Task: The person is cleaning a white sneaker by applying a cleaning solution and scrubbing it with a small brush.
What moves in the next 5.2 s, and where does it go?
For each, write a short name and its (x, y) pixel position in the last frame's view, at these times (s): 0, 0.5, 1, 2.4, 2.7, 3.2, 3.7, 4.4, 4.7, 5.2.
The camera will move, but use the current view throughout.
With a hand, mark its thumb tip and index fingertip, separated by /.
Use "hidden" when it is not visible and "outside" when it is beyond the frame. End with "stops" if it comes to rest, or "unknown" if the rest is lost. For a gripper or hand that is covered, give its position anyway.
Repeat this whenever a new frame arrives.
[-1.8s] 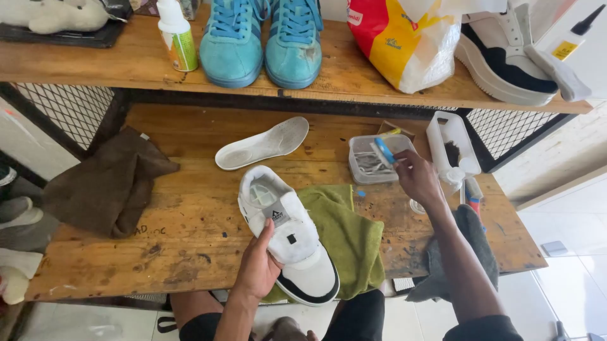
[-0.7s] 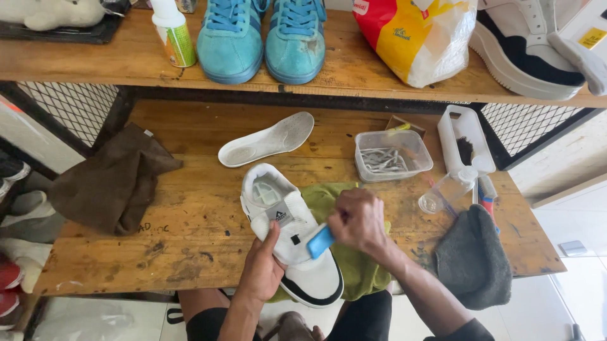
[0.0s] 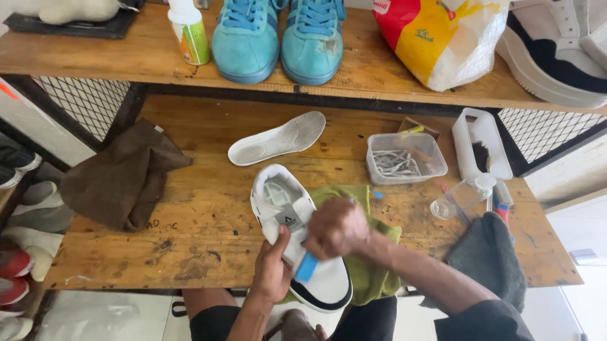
blue and red scrubbing brush: (308, 263) (313, 268) (320, 263) (299, 249) (303, 265) (338, 204) (331, 246) (325, 250) (327, 251) (348, 221)
left hand: (283, 227)/(301, 219) (287, 231)/(297, 217) (285, 228)/(304, 221) (269, 229)/(305, 221) (273, 231)/(304, 219) (266, 229)/(288, 211) (300, 221)/(302, 205) (308, 231)/(314, 221) (310, 233)/(317, 227) (301, 228)/(310, 228)
right hand: (315, 229)/(324, 239) (318, 238)/(328, 244) (327, 229)/(334, 241) (310, 219)/(321, 226) (308, 235)/(319, 240) (360, 173)/(369, 189) (341, 212)/(350, 220) (324, 217)/(339, 223) (325, 218)/(336, 223) (368, 189)/(378, 207)

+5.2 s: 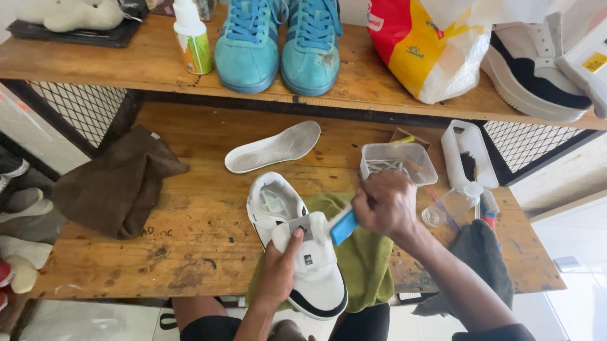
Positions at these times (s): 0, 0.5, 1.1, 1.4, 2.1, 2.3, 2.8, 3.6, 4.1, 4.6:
blue and red scrubbing brush: (345, 224) (310, 251) (295, 255) (298, 266) (313, 275) (317, 257) (318, 265) (309, 285) (315, 281) (390, 157)
left hand: (299, 231)/(307, 232) (286, 231)/(312, 221) (279, 222)/(311, 225) (278, 225)/(310, 219) (276, 227)/(298, 204) (277, 228)/(302, 203) (274, 230)/(297, 205) (274, 232)/(298, 206) (279, 232)/(301, 207) (291, 235)/(307, 251)
right hand: (365, 193)/(374, 211) (317, 217)/(331, 224) (305, 220)/(317, 233) (305, 230)/(319, 237) (329, 243)/(337, 256) (338, 231)/(343, 246) (338, 238)/(343, 253) (315, 254)/(327, 260) (320, 247)/(333, 257) (384, 167)/(402, 165)

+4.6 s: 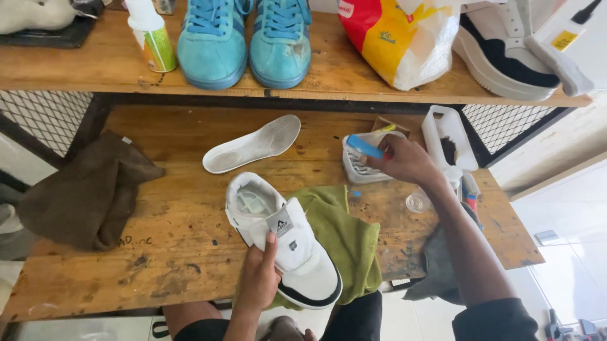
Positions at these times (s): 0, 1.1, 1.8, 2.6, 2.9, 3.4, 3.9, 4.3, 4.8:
blue and red scrubbing brush: (369, 150) (366, 157) (307, 236) (329, 241) (313, 274) (336, 262) (309, 245) (313, 226) (309, 252)
left hand: (273, 235)/(292, 249) (265, 226)/(283, 212) (288, 217)/(296, 218) (266, 232)/(231, 205) (267, 223)/(267, 195) (291, 232)/(299, 217) (295, 224)/(300, 229) (296, 232)/(294, 246) (292, 229)/(299, 231)
right hand: (363, 160)/(381, 157) (376, 166)/(366, 163) (307, 204)/(320, 213) (337, 228)/(325, 226) (323, 267)/(328, 280) (346, 230)/(360, 243) (317, 216)/(324, 225) (327, 194)/(331, 207) (319, 218)/(327, 228)

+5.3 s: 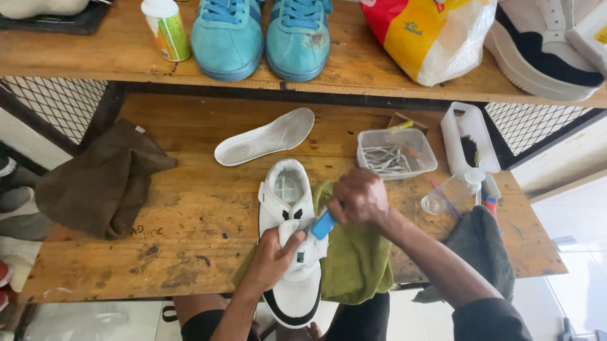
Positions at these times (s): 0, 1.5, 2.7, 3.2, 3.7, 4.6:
blue and red scrubbing brush: (325, 223) (320, 260) (323, 269) (342, 220) (355, 186) (272, 279)
left hand: (304, 231)/(299, 249) (306, 237)/(305, 251) (306, 236)/(303, 251) (304, 234)/(312, 241) (294, 226)/(308, 233) (272, 214)/(302, 216)
right hand: (339, 196)/(345, 205) (330, 230)/(334, 238) (333, 239)/(340, 249) (360, 198)/(365, 209) (366, 161)/(378, 191) (284, 231)/(298, 234)

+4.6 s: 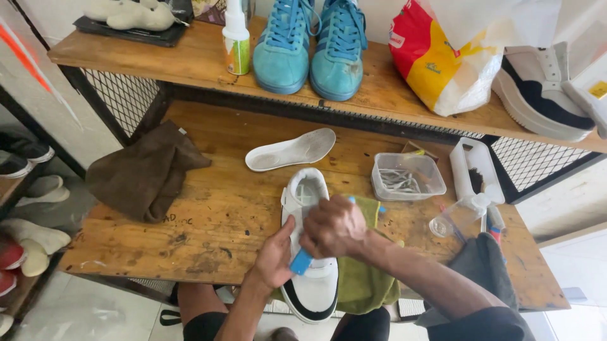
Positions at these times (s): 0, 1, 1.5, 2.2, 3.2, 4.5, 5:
blue and red scrubbing brush: (303, 259) (307, 276) (312, 269) (365, 255) stops
clear flip-cap bottle: (458, 216) (458, 216) (458, 216) (458, 216) (409, 222) (432, 209) (439, 210)
left hand: (293, 216)/(320, 221) (293, 217)/(317, 199) (298, 219)/(321, 200) (315, 242)/(316, 243) (316, 249)/(299, 217) (315, 246)/(305, 216) (317, 248)/(306, 233)
right hand: (307, 228)/(319, 233) (310, 251)/(322, 255) (318, 245)/(328, 250) (358, 256)/(361, 260) (404, 235)/(411, 211) (416, 221)/(438, 197) (430, 226)/(458, 204)

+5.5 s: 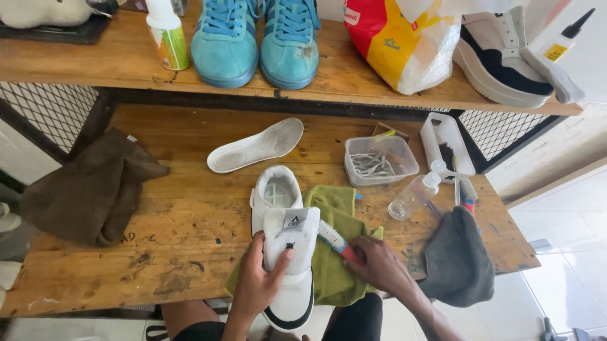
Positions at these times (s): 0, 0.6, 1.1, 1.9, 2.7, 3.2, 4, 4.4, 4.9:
blue and red scrubbing brush: (343, 247) (371, 161) (362, 163) (374, 161) (380, 159) (377, 157) (377, 160) (354, 189) (305, 231)
left hand: (290, 250)/(281, 237) (291, 249)/(283, 238) (291, 248)/(284, 234) (291, 247)/(285, 237) (291, 248)/(283, 237) (289, 248)/(283, 237) (291, 248)/(288, 248) (290, 236)/(293, 220) (288, 247)/(291, 215)
right hand: (346, 260)/(351, 255) (381, 160)/(384, 158) (369, 170)/(376, 168) (389, 165)/(385, 159) (382, 174)/(383, 166) (395, 157)/(381, 154) (398, 165)/(389, 157) (372, 217)/(358, 206) (314, 232)/(310, 215)

